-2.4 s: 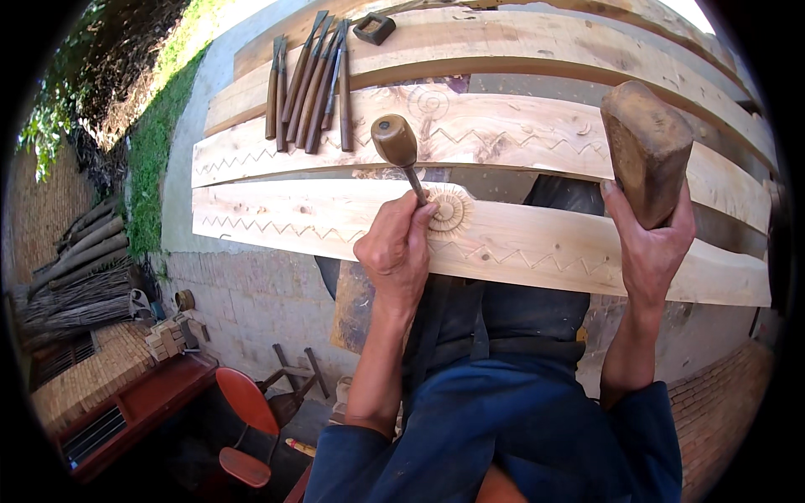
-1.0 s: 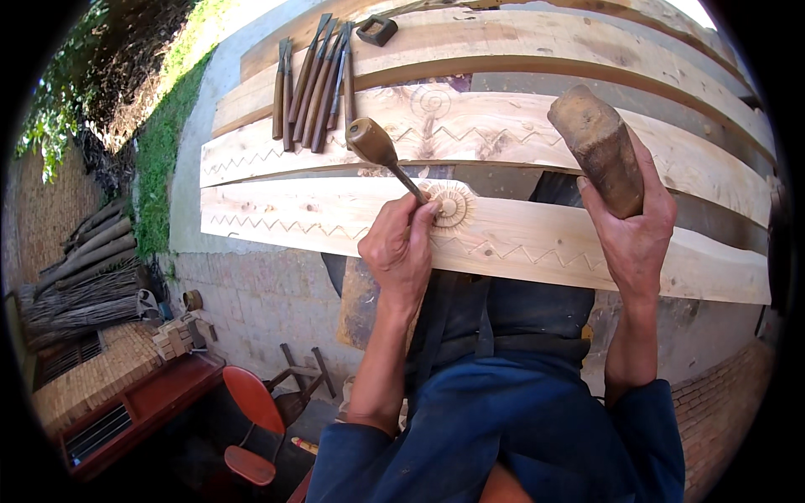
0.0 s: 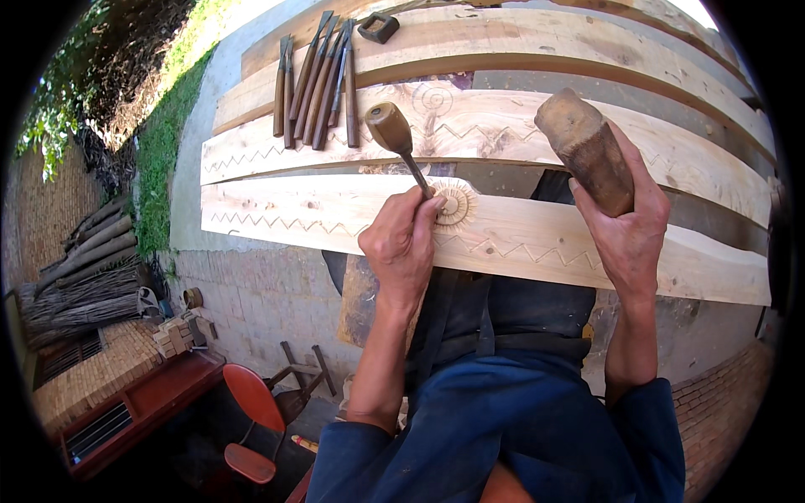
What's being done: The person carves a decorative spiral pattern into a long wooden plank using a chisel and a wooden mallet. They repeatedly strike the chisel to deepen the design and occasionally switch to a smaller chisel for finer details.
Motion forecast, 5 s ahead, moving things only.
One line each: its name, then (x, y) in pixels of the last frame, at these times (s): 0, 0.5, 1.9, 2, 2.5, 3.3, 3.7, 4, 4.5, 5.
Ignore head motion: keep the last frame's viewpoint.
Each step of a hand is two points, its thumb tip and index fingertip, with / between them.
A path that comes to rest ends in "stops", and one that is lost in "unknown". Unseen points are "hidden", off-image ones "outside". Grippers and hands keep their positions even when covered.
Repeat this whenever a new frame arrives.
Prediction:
wooden mallet: (589, 153) (564, 24) (614, 182) (612, 210) (586, 242) (582, 237) stops
chisel with bulbous wooden handle: (404, 151) (442, 118) (283, 190) (289, 195) (299, 204) (356, 199) (369, 200) (366, 206) (380, 208) (387, 209)
left hand: (433, 198)/(426, 188) (446, 184)/(437, 173) (333, 192)/(335, 190) (332, 194)/(333, 191) (340, 200)/(323, 194) (403, 200)/(390, 188) (409, 200)/(400, 189) (407, 200)/(399, 189) (415, 200)/(410, 193) (416, 201)/(414, 194)
right hand: (574, 181)/(596, 116) (552, 44)/outside (606, 198)/(618, 141) (601, 222)/(616, 169) (568, 255)/(596, 206) (562, 250)/(584, 198) stops

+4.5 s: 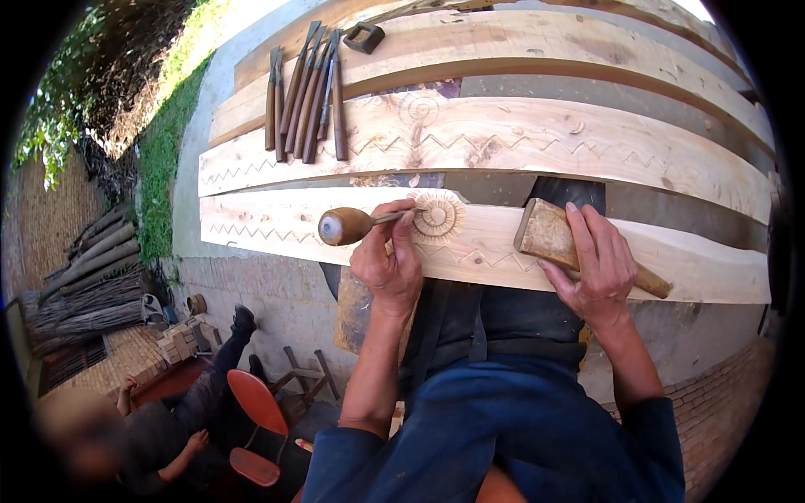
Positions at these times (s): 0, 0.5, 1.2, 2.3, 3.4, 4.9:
wooden mallet: (572, 243) (571, 243) (569, 243) (538, 222) (637, 198) (633, 86)
chisel with bulbous wooden handle: (370, 221) (376, 222) (419, 211) (471, 214) (271, 212) (479, 212)
left hand: (403, 212)/(398, 205) (405, 213)/(403, 206) (410, 213)/(419, 207) (434, 223)/(440, 202) (322, 204)/(315, 197) (428, 226)/(421, 207)
right hand: (554, 259)/(571, 207) (553, 258)/(570, 206) (551, 259)/(570, 206) (563, 242)/(574, 187) (628, 217)/(644, 167) (428, 229)/(428, 196)

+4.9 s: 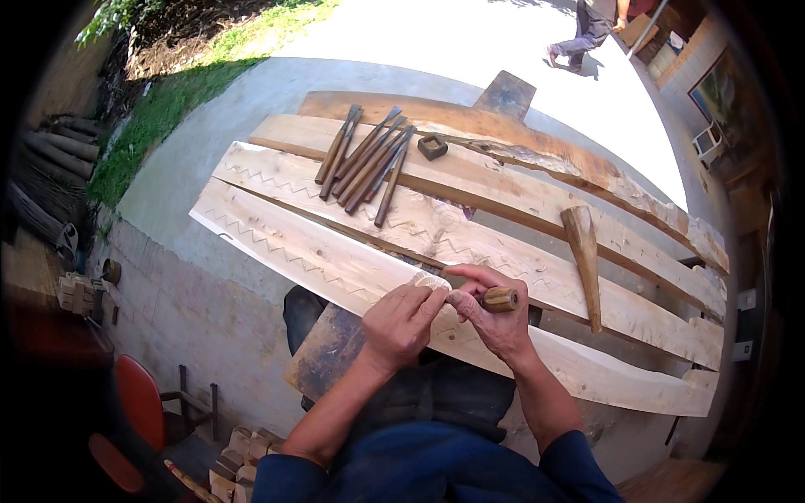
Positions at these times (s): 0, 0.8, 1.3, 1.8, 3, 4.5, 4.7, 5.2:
chisel with bulbous wooden handle: (478, 297) (466, 140) (480, 130) (534, 201) (539, 209) (489, 304) stops
left hand: (430, 298)/(437, 282) (379, 333)/(360, 299) (379, 325)/(357, 295) (241, 342)/(251, 344) (261, 317)/(253, 317) (455, 309)/(463, 288) (451, 311)/(462, 287) (448, 315)/(461, 285)
right hand: (446, 296)/(449, 276) (468, 134)/(467, 138) (479, 127)/(477, 129) (550, 200)/(540, 196) (557, 201)/(544, 201) (592, 307)/(546, 329) (589, 298)/(545, 333) (580, 289)/(542, 329)

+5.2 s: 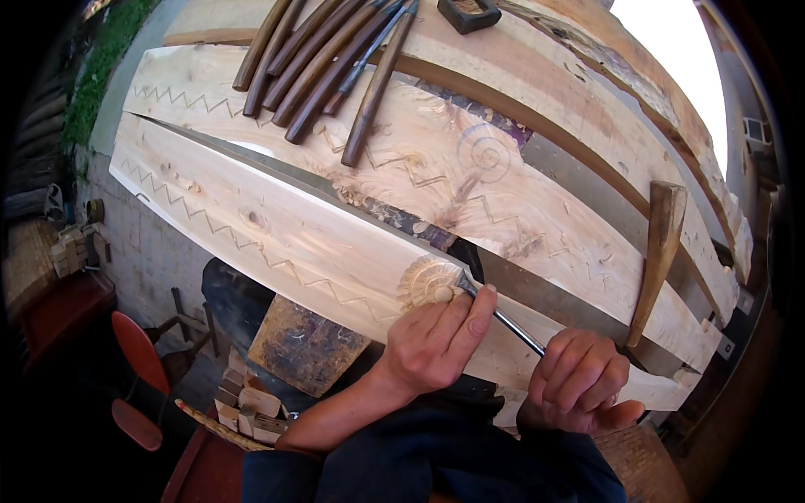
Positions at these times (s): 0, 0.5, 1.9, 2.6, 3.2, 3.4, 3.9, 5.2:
chisel with bulbous wooden handle: (522, 334) (518, 331) (390, 280) (388, 270) (391, 270) (392, 270) (397, 269) (378, 316)
left hand: (460, 312)/(490, 281) (464, 307)/(490, 279) (416, 270)/(412, 252) (373, 254)/(395, 233) (376, 261)/(387, 232) (376, 262)/(384, 231) (384, 270)/(383, 233) (418, 291)/(403, 251)
right hand: (652, 414)/(581, 408) (647, 398)/(579, 408) (223, 330)/(249, 272) (231, 318)/(259, 256) (236, 321)/(269, 261) (237, 324)/(271, 269) (240, 324)/(278, 265) (230, 368)/(218, 338)

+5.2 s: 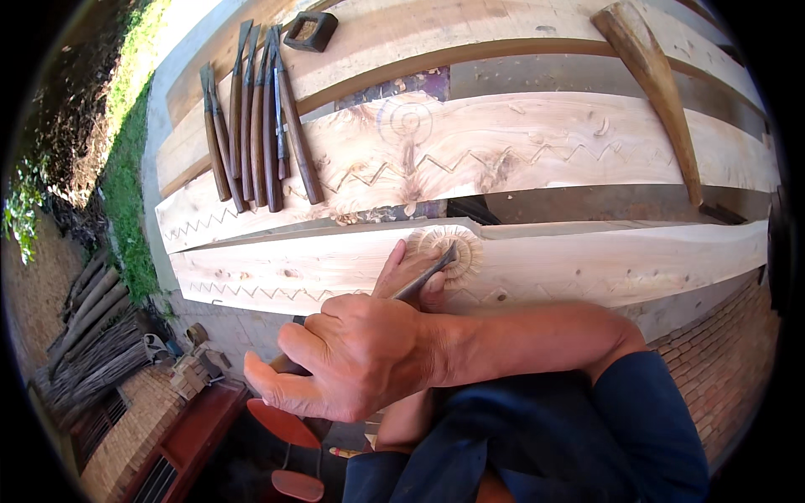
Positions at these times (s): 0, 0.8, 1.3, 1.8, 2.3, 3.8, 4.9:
chisel with bulbous wooden handle: (390, 302) (400, 261) (402, 258) (405, 247) (381, 245) (520, 272) (440, 343)
left hand: (432, 265)/(406, 238) (423, 253)/(414, 240) (436, 260)/(424, 242) (445, 266)/(434, 244) (450, 261)/(437, 237) (488, 257)/(492, 229) (457, 294)/(444, 286)
right hand: (285, 379)/(263, 358) (283, 340)/(274, 295) (282, 338)/(275, 289) (271, 312)/(261, 263) (269, 280)/(273, 240) (601, 341)/(580, 339) (460, 460)/(469, 409)

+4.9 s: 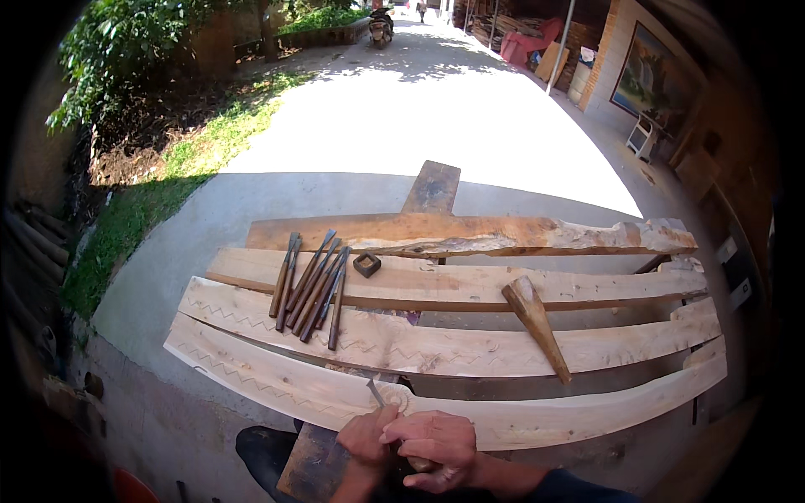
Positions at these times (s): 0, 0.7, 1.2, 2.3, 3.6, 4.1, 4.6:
chisel with bulbous wooden handle: (391, 421) (338, 440) (325, 443) (351, 409) (405, 283) (400, 259) (420, 319)
left hand: (399, 417)/(394, 406) (358, 444)/(349, 439) (313, 446)/(314, 437) (373, 445)/(372, 441) (391, 443)/(383, 451) (391, 443)/(385, 446) (388, 445)/(383, 444)
right hand: (402, 469)/(407, 450) (336, 477)/(333, 473) (345, 462)/(324, 430) (348, 408)/(338, 408) (401, 289)/(401, 279) (394, 255)/(393, 257) (425, 333)/(413, 319)

